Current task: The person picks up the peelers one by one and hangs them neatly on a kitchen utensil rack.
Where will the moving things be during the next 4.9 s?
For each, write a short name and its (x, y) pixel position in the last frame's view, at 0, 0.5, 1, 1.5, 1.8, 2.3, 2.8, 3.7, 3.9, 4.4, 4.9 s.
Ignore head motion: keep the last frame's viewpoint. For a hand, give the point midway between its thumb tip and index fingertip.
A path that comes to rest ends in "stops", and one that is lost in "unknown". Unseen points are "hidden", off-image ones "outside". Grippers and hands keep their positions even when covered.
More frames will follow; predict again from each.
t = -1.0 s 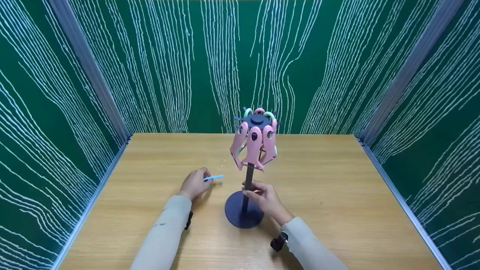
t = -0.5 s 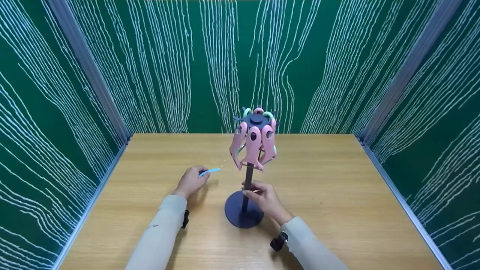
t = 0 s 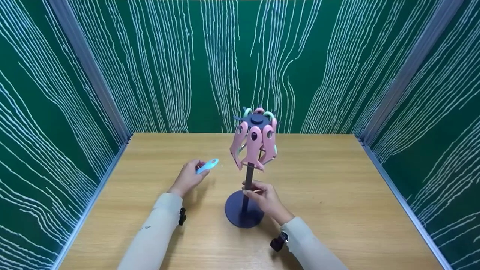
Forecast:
blue peeler: (203, 169) (201, 159) (203, 151) (209, 146) (211, 140) (214, 131) (224, 127) (231, 130) stops
left hand: (218, 166) (215, 156) (216, 149) (222, 143) (224, 139) (227, 130) (236, 125) (243, 129) (244, 129) (240, 134) (228, 147)

